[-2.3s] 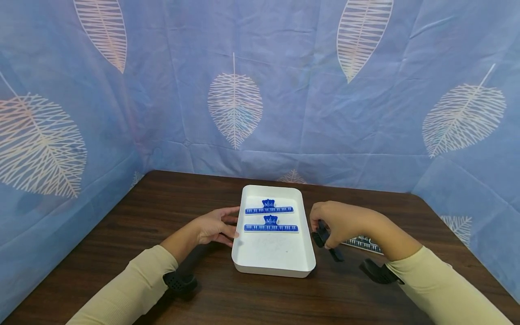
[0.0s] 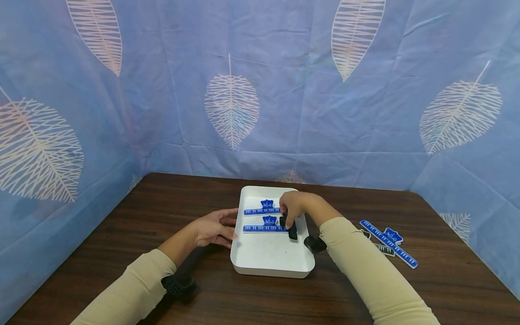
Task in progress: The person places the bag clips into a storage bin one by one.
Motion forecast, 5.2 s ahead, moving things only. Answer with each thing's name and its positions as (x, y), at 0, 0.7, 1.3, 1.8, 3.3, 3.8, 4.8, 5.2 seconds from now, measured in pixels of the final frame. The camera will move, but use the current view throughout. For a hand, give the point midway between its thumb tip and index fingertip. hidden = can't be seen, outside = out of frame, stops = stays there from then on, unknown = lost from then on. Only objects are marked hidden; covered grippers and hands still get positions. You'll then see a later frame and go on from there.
small black bag clip: (288, 227) (288, 228) (290, 238) stops
right hand: (291, 222) (287, 225) (284, 229) (290, 230) (306, 233) (315, 235) (336, 234) (343, 237)

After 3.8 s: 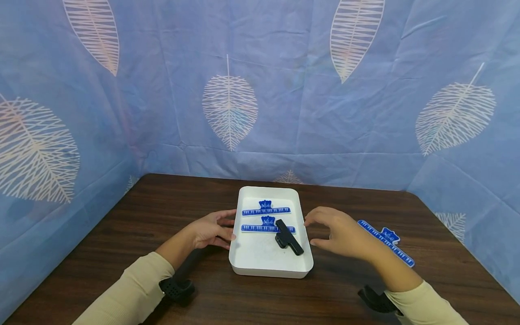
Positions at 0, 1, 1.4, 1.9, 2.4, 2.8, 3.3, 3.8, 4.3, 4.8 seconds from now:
black piano-key bag clip: (358, 239) (358, 239) (358, 239) (358, 239) (358, 239) (360, 240) (358, 243) (355, 243) (352, 243) (348, 243)
right hand: (313, 235) (334, 234) (341, 237) (348, 238) (353, 242) (355, 243) (356, 247) (353, 248) (350, 248) (347, 248)

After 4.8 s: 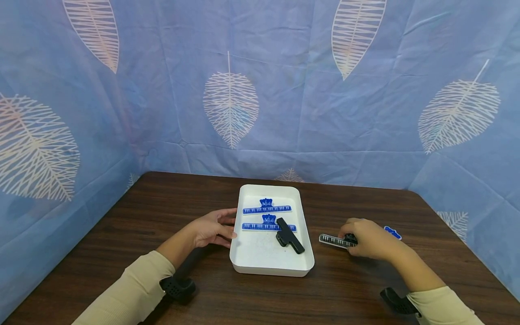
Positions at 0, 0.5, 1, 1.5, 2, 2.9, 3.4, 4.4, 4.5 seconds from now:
black piano-key bag clip: (350, 243) (347, 242) (345, 241) (340, 240) (331, 238) (302, 234) (291, 229) (280, 228) (279, 227)
right hand: (349, 247) (345, 246) (343, 246) (339, 243) (330, 241) (304, 238) (292, 233) (282, 231) (281, 230)

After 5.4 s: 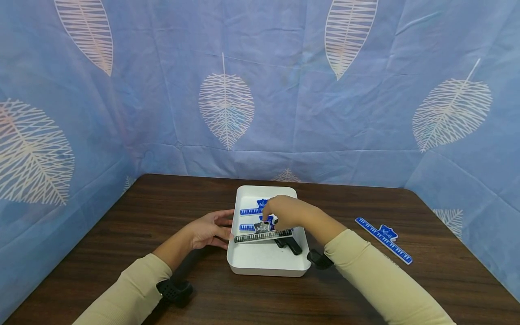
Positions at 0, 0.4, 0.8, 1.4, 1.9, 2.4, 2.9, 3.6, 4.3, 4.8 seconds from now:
right hand: (275, 226) (282, 225) (286, 226) (298, 225) (309, 226) (323, 225) (336, 224) (351, 223) (362, 225) (371, 228)

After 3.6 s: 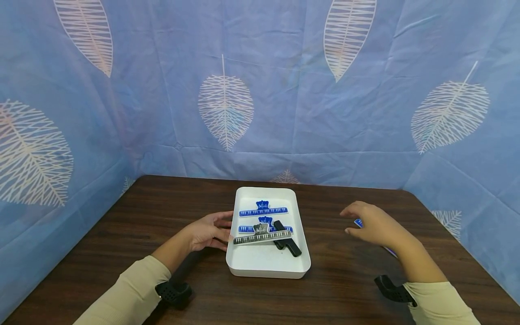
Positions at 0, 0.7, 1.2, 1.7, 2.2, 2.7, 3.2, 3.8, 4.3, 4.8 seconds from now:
blue piano-key bag clip: (383, 240) (383, 240) (383, 240) (385, 240) (386, 240) (384, 239) (378, 238) (369, 236) (358, 233) (350, 231)
right hand: (350, 224) (361, 226) (370, 229) (378, 228) (380, 231) (380, 234) (374, 233) (364, 232) (354, 231) (346, 230)

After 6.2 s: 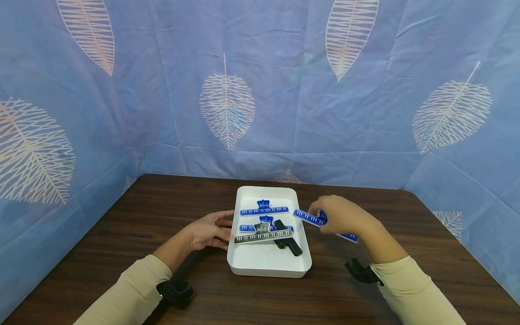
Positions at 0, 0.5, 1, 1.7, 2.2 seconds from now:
blue piano-key bag clip: (325, 223) (308, 221) (292, 219) (283, 219) hidden
right hand: (320, 223) (303, 222) (288, 220) (280, 220) unknown

